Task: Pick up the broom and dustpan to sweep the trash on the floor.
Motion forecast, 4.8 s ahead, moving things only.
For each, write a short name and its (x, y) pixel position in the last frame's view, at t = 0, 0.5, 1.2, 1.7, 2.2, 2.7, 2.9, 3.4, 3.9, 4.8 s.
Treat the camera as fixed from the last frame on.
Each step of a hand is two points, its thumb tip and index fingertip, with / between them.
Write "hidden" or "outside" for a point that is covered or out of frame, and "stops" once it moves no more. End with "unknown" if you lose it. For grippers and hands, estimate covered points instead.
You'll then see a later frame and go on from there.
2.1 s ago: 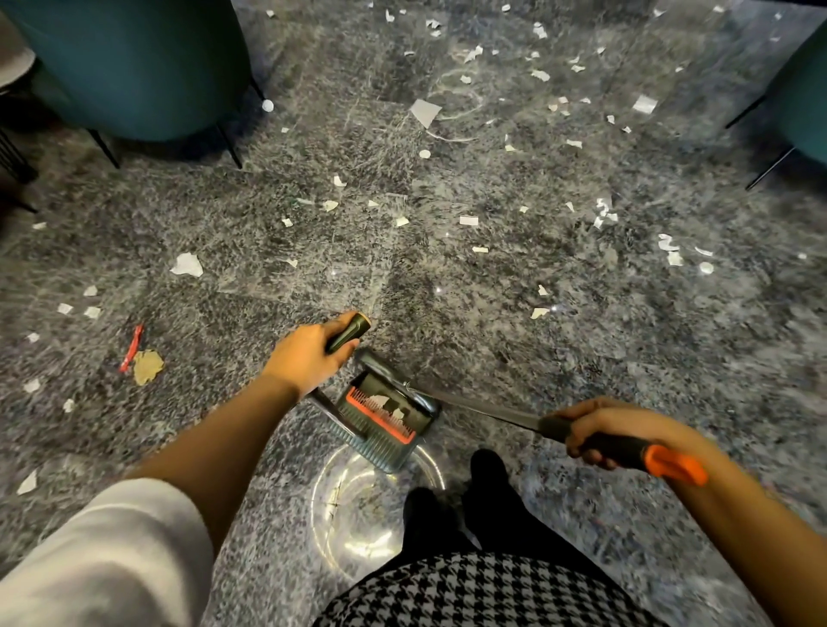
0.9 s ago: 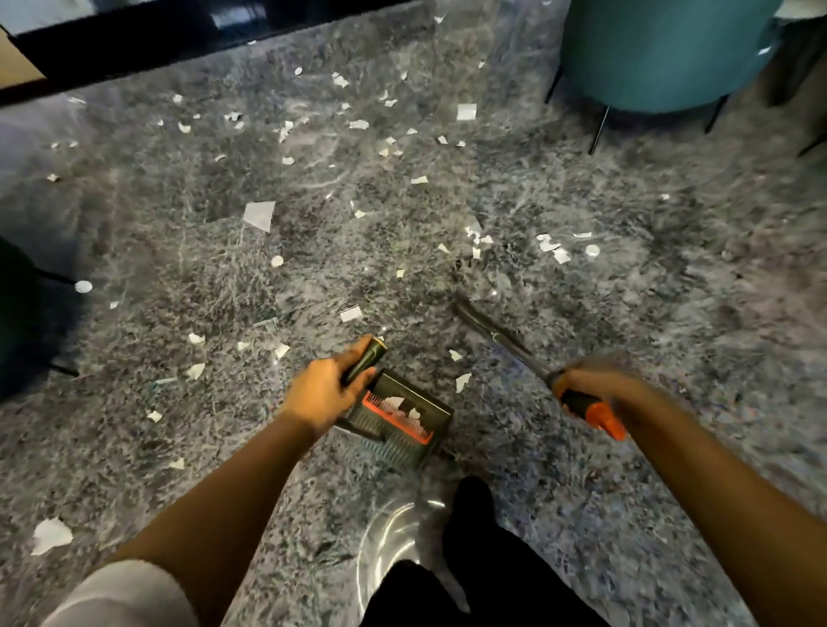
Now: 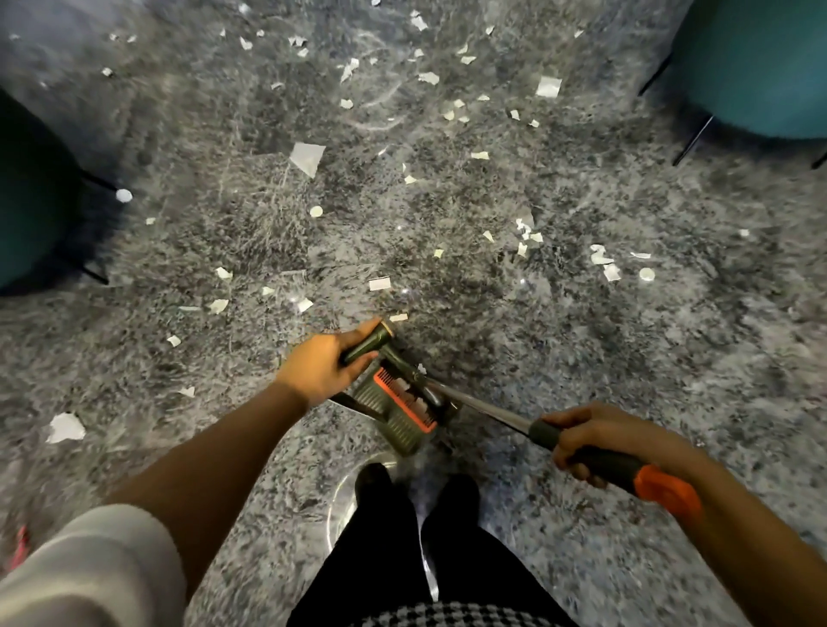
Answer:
broom with orange-tipped handle: (498, 414) (482, 395) (475, 412) (274, 382) outside outside outside outside outside outside
dustpan with orange comb: (398, 407) (362, 403) (360, 407) (205, 442) outside outside outside outside outside outside
red plastic strip: (19, 548) (19, 548) (19, 548) (19, 548) (19, 548) (19, 548) (19, 548) (19, 548) outside outside
tan leaf-shaped scrap: (42, 574) (42, 574) (42, 574) (42, 574) (42, 574) (42, 574) (42, 574) (42, 574) outside outside
bunch of white paper scraps: (410, 394) (372, 393) (370, 396) (205, 427) outside outside outside outside outside outside
left hand: (371, 352)/(374, 317) (354, 338)/(357, 304) (332, 350)/(337, 313) (108, 394)/(95, 365) outside outside outside outside outside outside
right hand: (554, 455)/(529, 434) (515, 442)/(505, 433) (525, 461)/(502, 440) (321, 406)/(315, 406) (20, 429)/outside outside outside outside outside outside

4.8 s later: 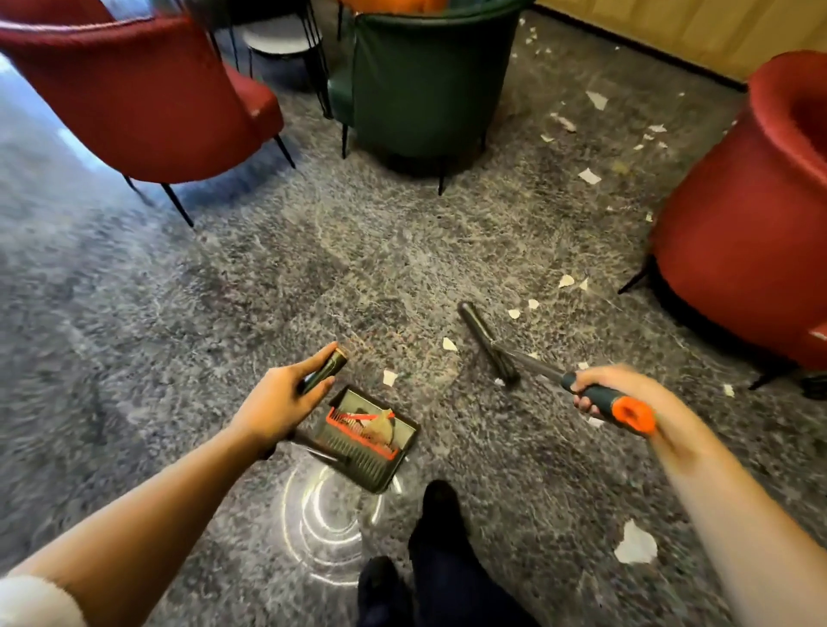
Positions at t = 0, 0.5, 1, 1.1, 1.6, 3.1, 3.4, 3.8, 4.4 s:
broom with orange-tipped handle: (536, 367) (460, 352) (424, 384) (429, 377) (555, 356) (580, 340) (596, 343) (661, 361) (645, 394)
dustpan with orange comb: (363, 438) (359, 376) (335, 387) (333, 388) (397, 351) (528, 294) (520, 296) (527, 301) (542, 310)
red plastic strip: (363, 416) (359, 359) (326, 371) (324, 371) hidden hidden hidden hidden hidden
tan leaf-shaped scrap: (379, 428) (373, 369) (348, 377) (345, 378) (410, 346) (543, 295) hidden hidden hidden
bunch of white paper scraps: (362, 425) (360, 367) (340, 373) (339, 373) (406, 338) (538, 290) (529, 293) (536, 298) (551, 308)
left hand: (331, 376)/(335, 336) (321, 336)/(323, 301) (311, 323)/(315, 289) (313, 324)/(316, 289) (414, 306)/(430, 278) (538, 246)/(548, 234) (538, 252)/(553, 235) (550, 274)/(576, 262) (565, 277)/(588, 265)
right hand: (571, 388)/(572, 387) (481, 384)/(475, 381) (466, 403)/(445, 395) (476, 396)/(454, 387) (601, 386)/(586, 367) (595, 373)/(583, 365) (629, 382)/(613, 358) (694, 404)/(686, 379) (618, 422)/(623, 416)

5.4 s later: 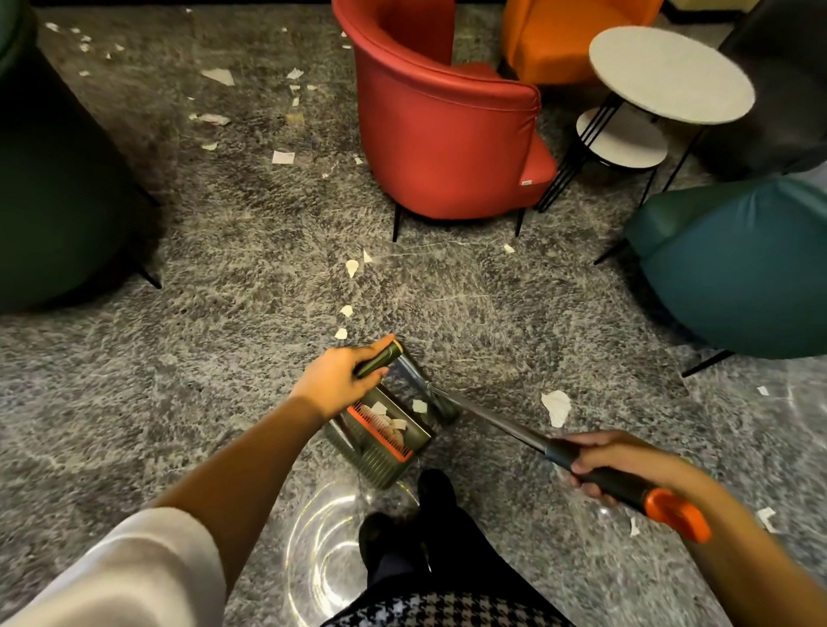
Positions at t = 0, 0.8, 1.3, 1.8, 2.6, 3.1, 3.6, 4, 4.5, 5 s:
broom with orange-tipped handle: (510, 428) (497, 478) (503, 444) (490, 427) (365, 388) outside hidden hidden hidden hidden
dustpan with orange comb: (379, 437) (385, 432) (381, 432) (388, 429) (290, 441) outside hidden hidden hidden hidden
bunch of white paper scraps: (384, 423) (392, 420) (386, 418) (392, 412) (284, 426) outside hidden hidden hidden hidden
left hand: (383, 370)/(385, 344) (383, 369)/(385, 345) (383, 370)/(382, 350) (389, 373)/(393, 332) (207, 452)/(163, 413) unknown
right hand: (564, 471)/(540, 436) (552, 549)/(529, 501) (549, 510)/(526, 467) (509, 487)/(519, 484) (404, 417)/(393, 401) outside unknown

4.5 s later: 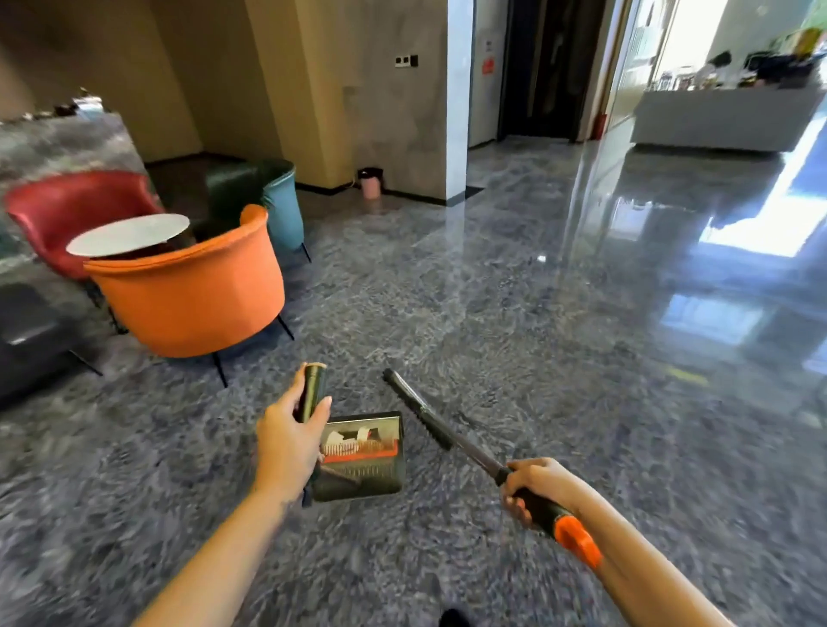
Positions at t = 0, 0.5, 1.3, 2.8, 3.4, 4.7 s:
broom with orange-tipped handle: (476, 452) (454, 246) (407, 166) (356, 129) (355, 115) (343, 131)
dustpan with orange comb: (358, 456) (401, 251) (375, 170) (334, 126) (334, 113) (332, 110)
bunch of white paper scraps: (351, 442) (398, 240) (373, 163) (333, 122) (333, 110) (333, 109)
left hand: (327, 397)/(305, 367) (373, 219)/(357, 209) (363, 154)/(355, 149) (329, 120)/(326, 116) (329, 108)/(327, 104) (332, 118)/(337, 116)
right hand: (506, 500)/(501, 486) (469, 262)/(468, 252) (414, 171)/(414, 165) (360, 131)/(360, 128) (358, 117)/(358, 115) (339, 135)/(344, 134)

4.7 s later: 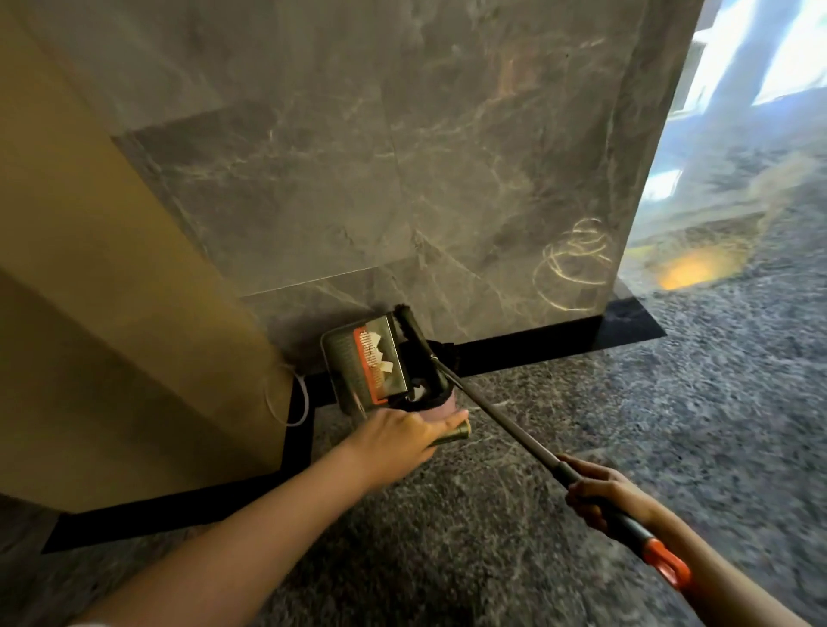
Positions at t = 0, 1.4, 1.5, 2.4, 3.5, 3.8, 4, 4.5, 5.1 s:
broom with orange-tipped handle: (514, 430) (546, 441) (546, 443) (542, 440) (545, 441) (543, 443) (544, 445) (539, 447) (525, 417)
dustpan with orange comb: (366, 365) (411, 360) (415, 360) (414, 361) (413, 346) (410, 350) (403, 351) (397, 357) (386, 382)
bunch of white paper scraps: (376, 353) (443, 383) (450, 385) (452, 387) (449, 378) (459, 388) (459, 388) (459, 388) hidden
left hand: (441, 434)/(471, 395) (439, 463)/(479, 433) (441, 458)/(477, 427) (444, 439)/(475, 404) (423, 415)/(448, 370) (423, 401)/(441, 351) (412, 398)/(427, 345) (410, 406)/(420, 349) (355, 304)/(336, 267)
right hand: (571, 499)/(552, 455) (601, 509)/(579, 470) (599, 507)/(577, 470) (601, 511)/(577, 471) (603, 509)/(578, 468) (600, 512)/(575, 471) (601, 513)/(575, 471) (593, 522)/(580, 505) (567, 508)/(562, 488)

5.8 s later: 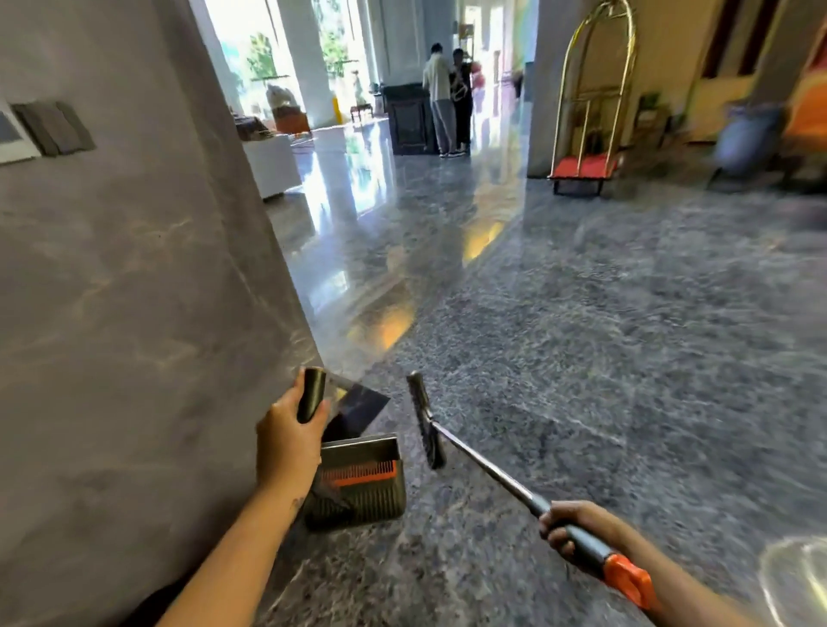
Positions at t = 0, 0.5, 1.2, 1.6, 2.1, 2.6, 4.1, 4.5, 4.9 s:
broom with orange-tipped handle: (498, 476) (691, 359) outside outside outside outside outside outside outside
dustpan with orange comb: (355, 482) (607, 369) (738, 259) outside outside outside outside outside outside
left hand: (335, 396)/(315, 366) (561, 299)/(542, 279) (759, 219)/(750, 207) outside outside outside outside outside outside

